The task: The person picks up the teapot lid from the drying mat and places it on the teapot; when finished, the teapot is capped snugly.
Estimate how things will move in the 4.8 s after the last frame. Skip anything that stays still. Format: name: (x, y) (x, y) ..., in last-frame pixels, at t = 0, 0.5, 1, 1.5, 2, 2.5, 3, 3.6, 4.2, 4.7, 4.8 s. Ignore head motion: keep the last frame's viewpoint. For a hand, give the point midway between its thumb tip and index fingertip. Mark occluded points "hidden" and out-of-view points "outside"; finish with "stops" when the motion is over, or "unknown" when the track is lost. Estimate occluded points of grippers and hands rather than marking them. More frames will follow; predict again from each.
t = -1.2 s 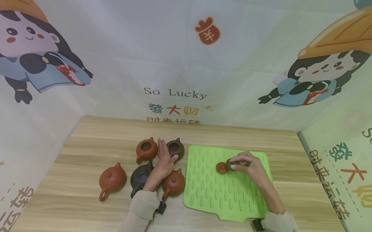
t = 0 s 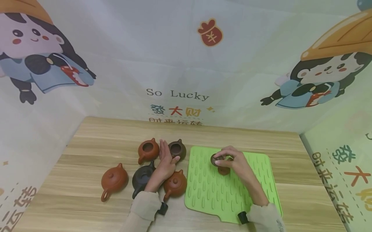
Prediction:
dark brown teapot lid: (216, 160) (206, 158) (195, 154) (185, 150) (177, 149) stops
right hand: (208, 156) (199, 154) (187, 151) (177, 147) (169, 145) (169, 145) (170, 144) (209, 151) (218, 164) stops

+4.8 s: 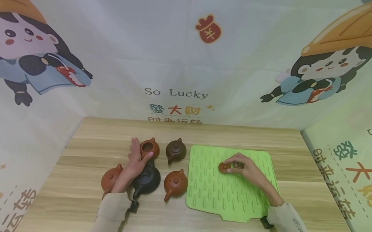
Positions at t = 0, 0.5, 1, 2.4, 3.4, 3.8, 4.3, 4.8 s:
red clay teapot lid: (224, 168) (224, 168) (224, 167) (207, 159) (190, 152) (179, 150) (167, 149) (160, 146)
right hand: (218, 163) (218, 163) (217, 162) (201, 156) (185, 150) (176, 148) (163, 147) (157, 144)

